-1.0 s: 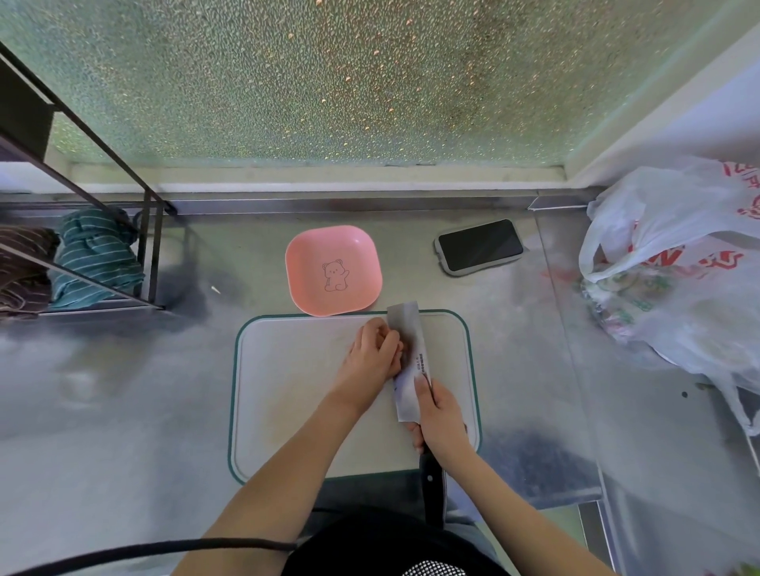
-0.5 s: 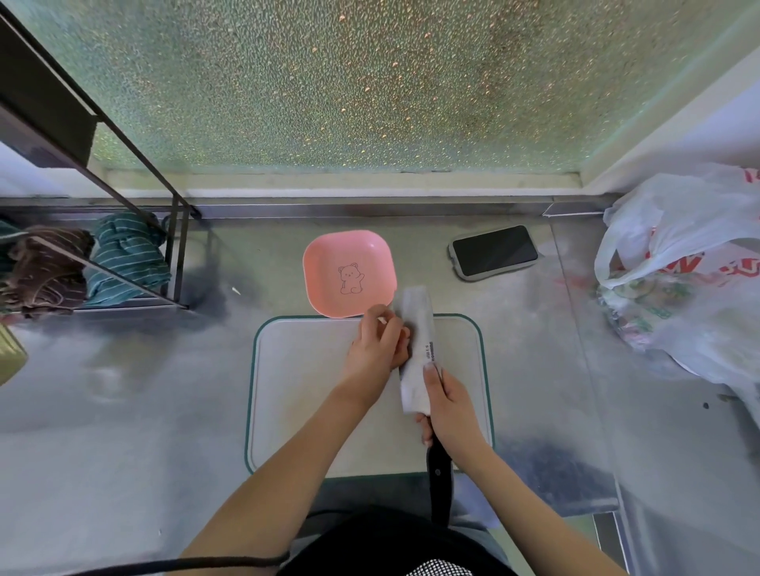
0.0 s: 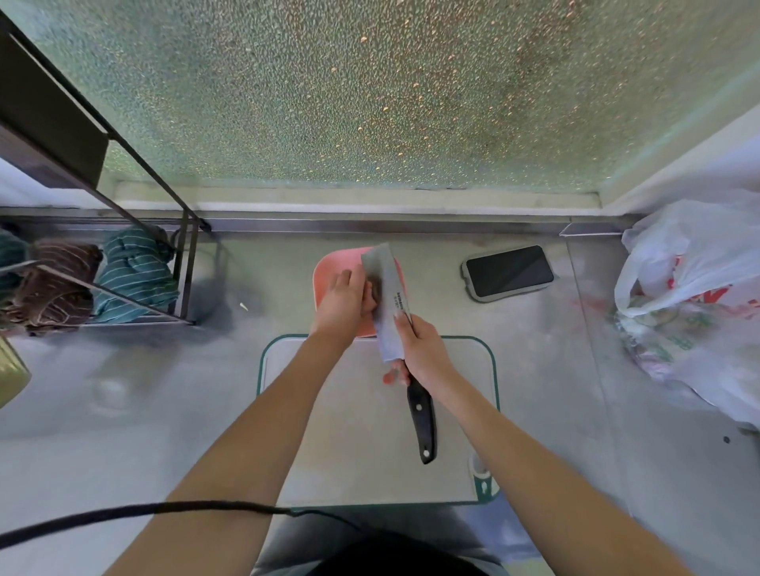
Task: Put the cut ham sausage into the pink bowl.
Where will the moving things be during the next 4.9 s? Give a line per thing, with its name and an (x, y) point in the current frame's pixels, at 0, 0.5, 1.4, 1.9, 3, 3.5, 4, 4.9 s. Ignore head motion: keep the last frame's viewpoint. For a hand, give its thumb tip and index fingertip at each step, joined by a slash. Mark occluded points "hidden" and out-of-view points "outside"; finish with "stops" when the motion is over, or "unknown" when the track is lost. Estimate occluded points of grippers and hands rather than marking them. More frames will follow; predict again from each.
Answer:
cleaver with black handle: (400, 344) (404, 346) (433, 398) (434, 419) (409, 369) (410, 388) (408, 414) (401, 417)
left hand: (361, 284)/(354, 279) (365, 303)/(358, 307) (386, 380)/(386, 367) (382, 363)/(380, 351) (350, 314)/(352, 288) (346, 314)/(345, 283) (344, 363)/(329, 370) (320, 370)/(293, 357)
right hand: (399, 314)/(397, 338) (400, 316)/(399, 339) (433, 366)/(433, 397) (435, 386)/(436, 414) (410, 338)/(413, 368) (408, 354)/(414, 382) (412, 397)/(438, 410) (408, 414)/(411, 395)

